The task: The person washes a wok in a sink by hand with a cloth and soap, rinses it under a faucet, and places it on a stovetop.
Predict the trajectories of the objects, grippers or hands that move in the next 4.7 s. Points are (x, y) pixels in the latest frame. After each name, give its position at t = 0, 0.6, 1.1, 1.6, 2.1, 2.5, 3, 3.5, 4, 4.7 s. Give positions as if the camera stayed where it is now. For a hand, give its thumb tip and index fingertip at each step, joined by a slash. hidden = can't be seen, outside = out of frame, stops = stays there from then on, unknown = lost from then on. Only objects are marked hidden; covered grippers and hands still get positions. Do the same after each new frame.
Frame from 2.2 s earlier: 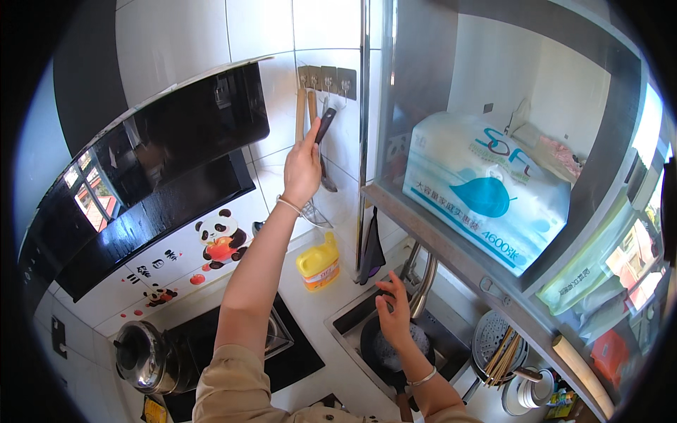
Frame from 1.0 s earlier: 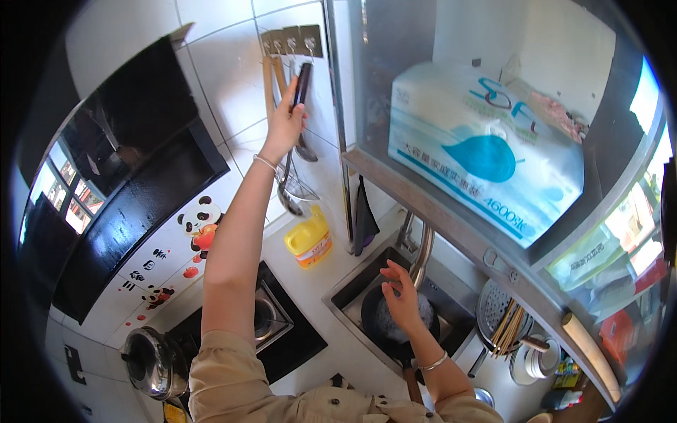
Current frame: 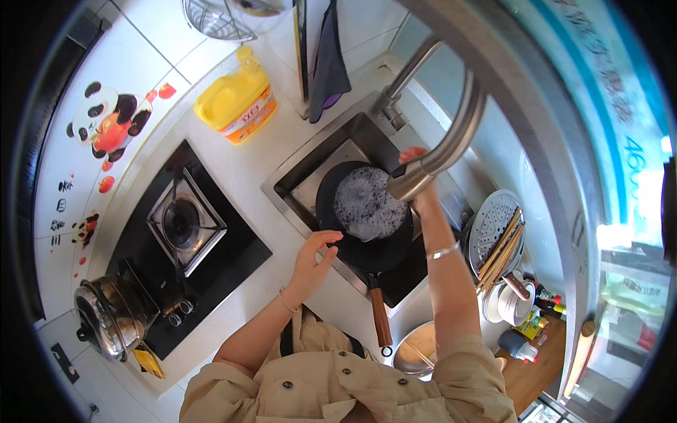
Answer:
small pale blue-grey dishcloth: hidden hidden (375, 207) (337, 241) (383, 245) (353, 182) (342, 244) (341, 233) (327, 211) (340, 222)
left hand: (335, 249)/(339, 237) (319, 231)/(322, 215) (322, 224)/(325, 198) (320, 227)/(320, 193) (319, 223)/(316, 195) (313, 210)/(312, 195) (309, 211)/(310, 194) (310, 212)/(311, 194) (307, 202)/(308, 194) (307, 202)/(308, 199)
right hand: (412, 154)/(408, 151) (390, 189)/(390, 186) (378, 210)/(376, 202) (337, 240)/(335, 234) (386, 250)/(383, 245) (347, 189)/(342, 184) (345, 254)/(343, 249) (347, 244)/(342, 233) (335, 222)/(323, 210) (352, 238)/(341, 232)

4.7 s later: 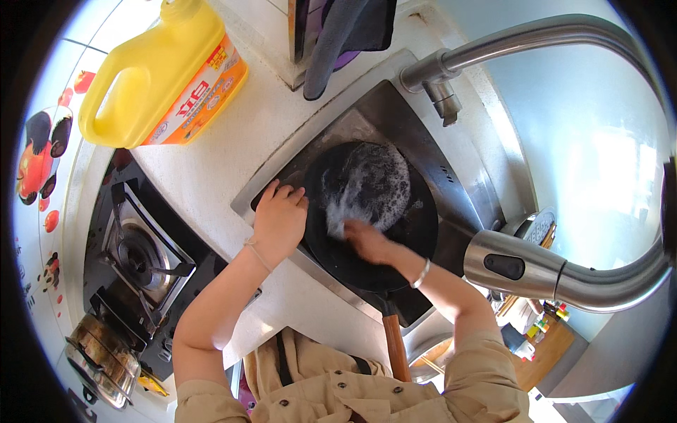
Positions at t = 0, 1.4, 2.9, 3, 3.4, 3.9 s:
black wok with wooden handle: (369, 214) (359, 224) (378, 229) stops
small pale blue-grey dishcloth: (340, 219) (341, 173) (391, 224) (393, 217) (396, 228) (394, 234)
left hand: (299, 211)/(301, 204) (289, 216)/(296, 213) (395, 317)/(383, 308) (396, 314)/(385, 307) (384, 305)/(381, 307) (386, 304)/(382, 306)
right hand: (356, 240)/(342, 233) (355, 204)/(340, 177) (390, 239)/(395, 219) (390, 235)/(396, 214) (391, 247)/(399, 226) (391, 251)/(397, 229)

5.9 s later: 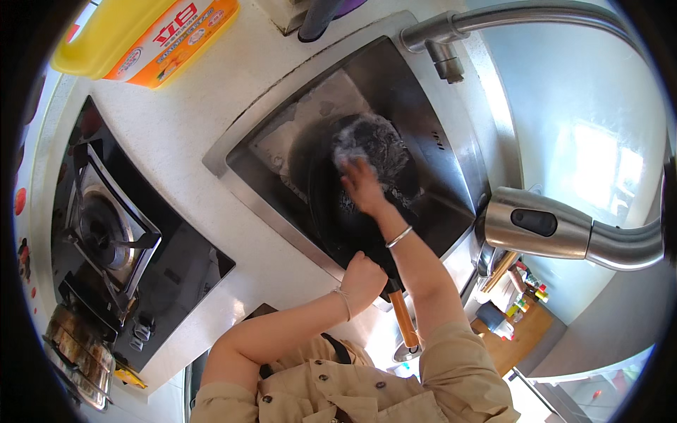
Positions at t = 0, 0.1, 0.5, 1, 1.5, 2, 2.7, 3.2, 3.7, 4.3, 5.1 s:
black wok with wooden handle: (355, 201) (363, 194) (363, 199) (361, 195) (361, 194) (361, 199) (359, 199) (358, 195) (348, 194) (343, 190) (350, 188)
small pale blue-grey dishcloth: (348, 158) (330, 171) (386, 174) (366, 243) (366, 235) (372, 232) (336, 240) (335, 219) (322, 208) (375, 231) (375, 231)
curved steel faucet spout: (589, 239) (589, 239) (589, 239) (589, 239) (589, 239) (589, 239) (589, 239) (589, 239) (589, 239) (545, 210) outside
left hand: (372, 278)/(369, 282) (372, 278)/(370, 282) (368, 281)/(366, 282) (366, 282)/(364, 275) (368, 287)/(363, 277) (366, 289)/(362, 280) (359, 292)/(360, 274) (356, 287)/(359, 272) stops
right hand: (336, 191)/(333, 170) (330, 196)/(324, 175) (380, 195)/(378, 176) (375, 255)/(367, 247) (373, 249)/(366, 234) (374, 248)/(367, 233) (352, 255)/(338, 248) (340, 239)/(332, 229) (330, 227)/(322, 221) (417, 231)/(422, 212) (385, 178)/(388, 174)

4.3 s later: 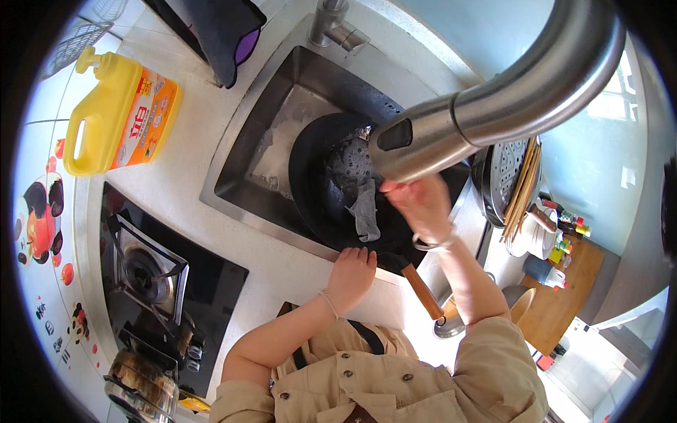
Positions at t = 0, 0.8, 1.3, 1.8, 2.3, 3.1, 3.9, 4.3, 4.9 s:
small pale blue-grey dishcloth: (364, 211) (364, 211) (355, 178) (334, 220) (339, 218) (350, 176) hidden hidden (342, 210)
curved steel faucet spout: (459, 122) (108, 108) stops
left hand: (369, 269)/(370, 255) (366, 267)/(367, 252) (315, 213)/(309, 190) (360, 274)/(357, 255) stops
right hand: (385, 199)/(386, 179) (344, 162)/(346, 157) (361, 194)/(352, 178) (352, 238)/(332, 232) (358, 238)/(338, 232) (359, 207)/(340, 195) (364, 203)/(354, 191) (363, 202)/(354, 194) (359, 217)/(348, 211)

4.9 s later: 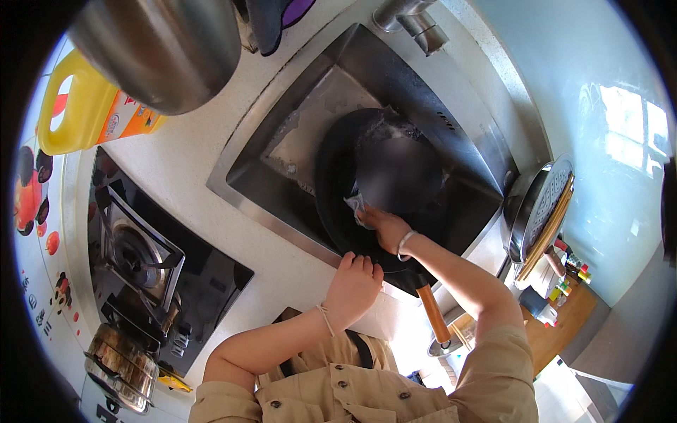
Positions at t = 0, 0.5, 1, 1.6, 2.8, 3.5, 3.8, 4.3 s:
small pale blue-grey dishcloth: (360, 209) (378, 184) (370, 168) (371, 147) (369, 136) (385, 210) (372, 207) (383, 181)
right hand: (376, 220)/(365, 211) (388, 200)/(372, 181) (372, 194)/(354, 175) (376, 181)/(357, 160) (362, 165)/(355, 156) (395, 234)/(381, 220) (389, 232)/(366, 217) (387, 213)/(368, 198)

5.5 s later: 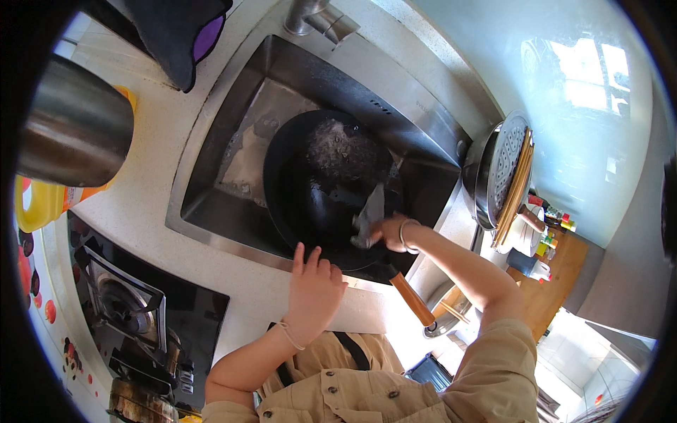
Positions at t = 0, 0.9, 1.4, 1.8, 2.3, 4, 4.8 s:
small pale blue-grey dishcloth: (369, 217) (329, 212) (330, 217) (337, 219) (337, 219) hidden hidden
left hand: (338, 284)/(333, 267) (378, 364)/(395, 350) (360, 331)/(356, 331) (340, 366)/(336, 369) (437, 408)/(437, 411) (384, 401)/(381, 400) (350, 397)/(347, 394)
right hand: (387, 237)/(365, 234) (344, 225)/(321, 229) (352, 229)/(335, 222) (410, 293)/(406, 284) (456, 388)/(462, 387) (332, 405)/(330, 404) (315, 391)/(316, 394)

